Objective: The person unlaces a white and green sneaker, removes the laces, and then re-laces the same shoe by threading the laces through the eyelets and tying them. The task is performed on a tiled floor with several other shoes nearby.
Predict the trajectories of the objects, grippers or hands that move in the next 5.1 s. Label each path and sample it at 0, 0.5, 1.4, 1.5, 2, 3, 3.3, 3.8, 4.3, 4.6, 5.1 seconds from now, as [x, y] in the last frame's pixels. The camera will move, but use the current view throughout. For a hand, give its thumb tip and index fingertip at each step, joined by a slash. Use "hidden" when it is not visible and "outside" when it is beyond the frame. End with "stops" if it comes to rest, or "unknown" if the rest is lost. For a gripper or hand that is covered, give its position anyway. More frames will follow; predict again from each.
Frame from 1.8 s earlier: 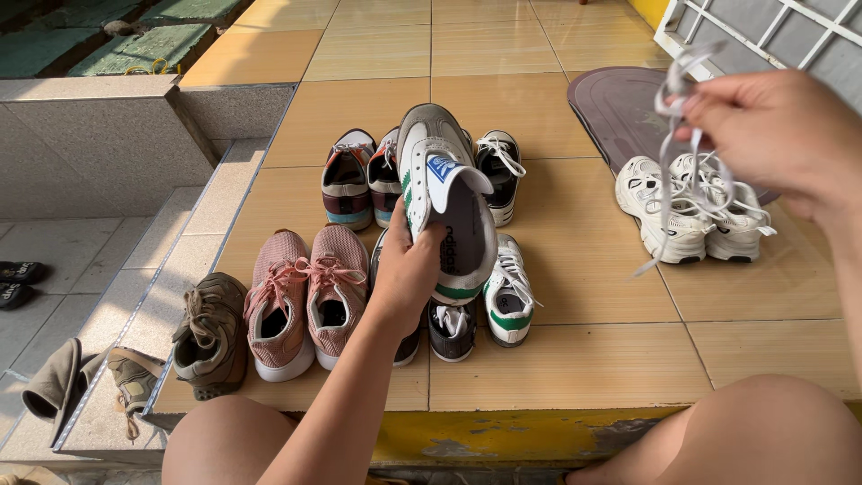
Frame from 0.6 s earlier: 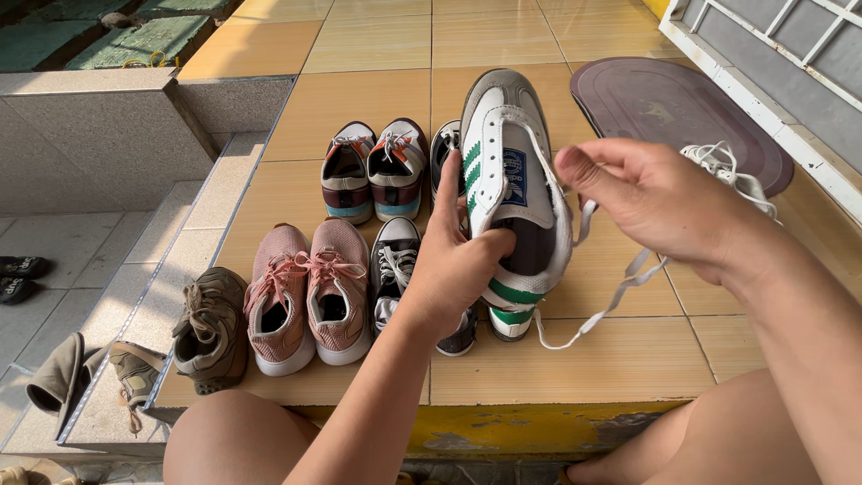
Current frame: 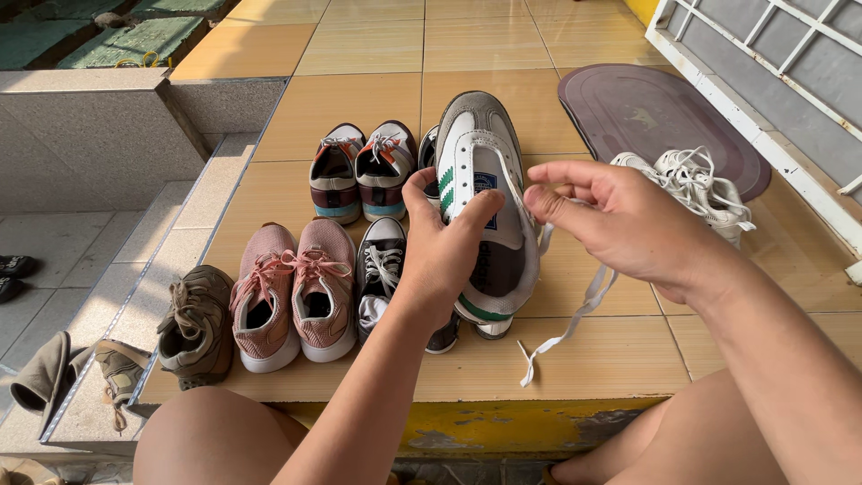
white sneaker with green stripes: [488, 205] [481, 209] [350, 150] [312, 148] [279, 178] [497, 221] [508, 226] [515, 231] [517, 231] [517, 250] [517, 243]
white shoelace: [593, 276] [576, 237] [546, 172] [546, 169] [583, 153] [575, 230] [552, 208] [553, 218] [549, 218] [547, 216] [527, 175]
left hand: [496, 194]/[441, 174] [477, 216]/[443, 174] [342, 147]/[352, 146] [306, 143]/[312, 142] [273, 168]/[279, 173] [501, 215]/[460, 195] [506, 193]/[470, 202] [505, 227]/[467, 174] [522, 213]/[471, 190] [513, 220]/[494, 217] [515, 220]/[484, 208]
right hand: [536, 197]/[527, 181] [587, 171]/[566, 163] [621, 177]/[613, 201] [652, 174]/[645, 201] [832, 106]/[823, 153] [537, 145]/[520, 148] [522, 158]/[517, 152] [533, 166]/[514, 139] [518, 172]/[511, 145] [510, 178]/[508, 168] [520, 180]/[518, 169]

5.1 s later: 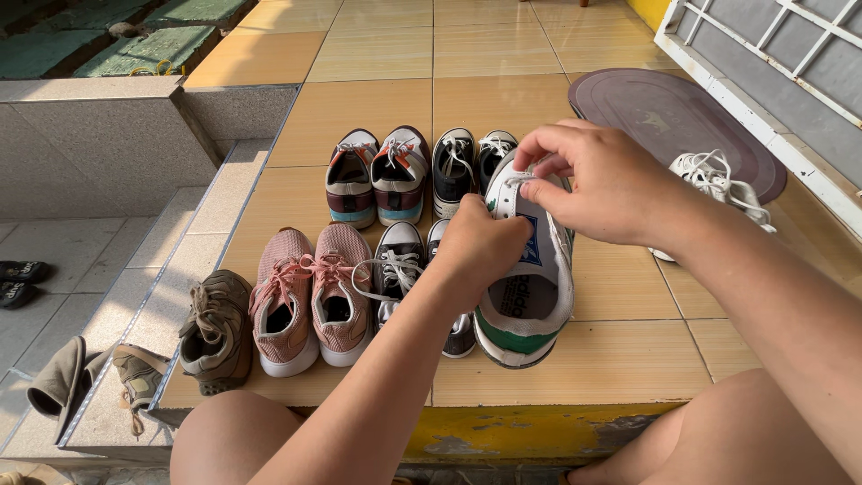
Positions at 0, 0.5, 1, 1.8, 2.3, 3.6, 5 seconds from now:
white sneaker with green stripes: [527, 249] [523, 235] [524, 236] [542, 247] [543, 256] [527, 262] [522, 234]
white shoelace: [536, 182] [512, 186] [514, 183] [528, 191] [529, 200] [517, 201] [540, 184]
left hand: [525, 226]/[492, 215] [521, 224]/[479, 204] [535, 242]/[454, 187] [530, 237]/[488, 184] [526, 249]/[490, 188] [500, 230]/[490, 186] [507, 245]/[473, 187]
right hand: [529, 187]/[527, 176] [514, 207]/[512, 191] [517, 206]/[517, 191] [520, 208]/[519, 195] [516, 223]/[515, 208] [511, 224]/[515, 203] [518, 231]/[517, 183]

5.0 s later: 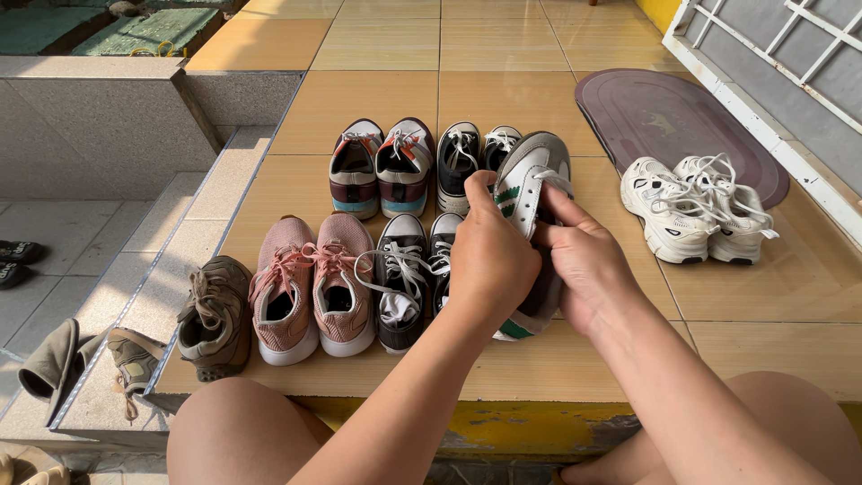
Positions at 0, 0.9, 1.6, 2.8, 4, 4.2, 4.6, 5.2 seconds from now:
white sneaker with green stripes: [531, 229] [550, 227] [558, 246] [405, 149] [538, 136] [496, 138] [478, 139] [554, 138]
white shoelace: [551, 179] [564, 167] [569, 177] [451, 254] [564, 166] [594, 86] [471, 194] [563, 169]
left hand: [515, 240]/[483, 179] [547, 245]/[507, 173] [558, 242]/[532, 177] [401, 154]/[362, 102] [534, 144]/[496, 71] [488, 145]/[451, 88] [460, 143]/[457, 80] [508, 158]/[495, 172]
right hand: [527, 226]/[527, 177] [552, 189]/[532, 184] [544, 208]/[534, 203] [505, 379]/[513, 370] [581, 88]/[580, 95] [649, 73]/[620, 95] [618, 103]/[597, 119] [644, 64]/[616, 82]

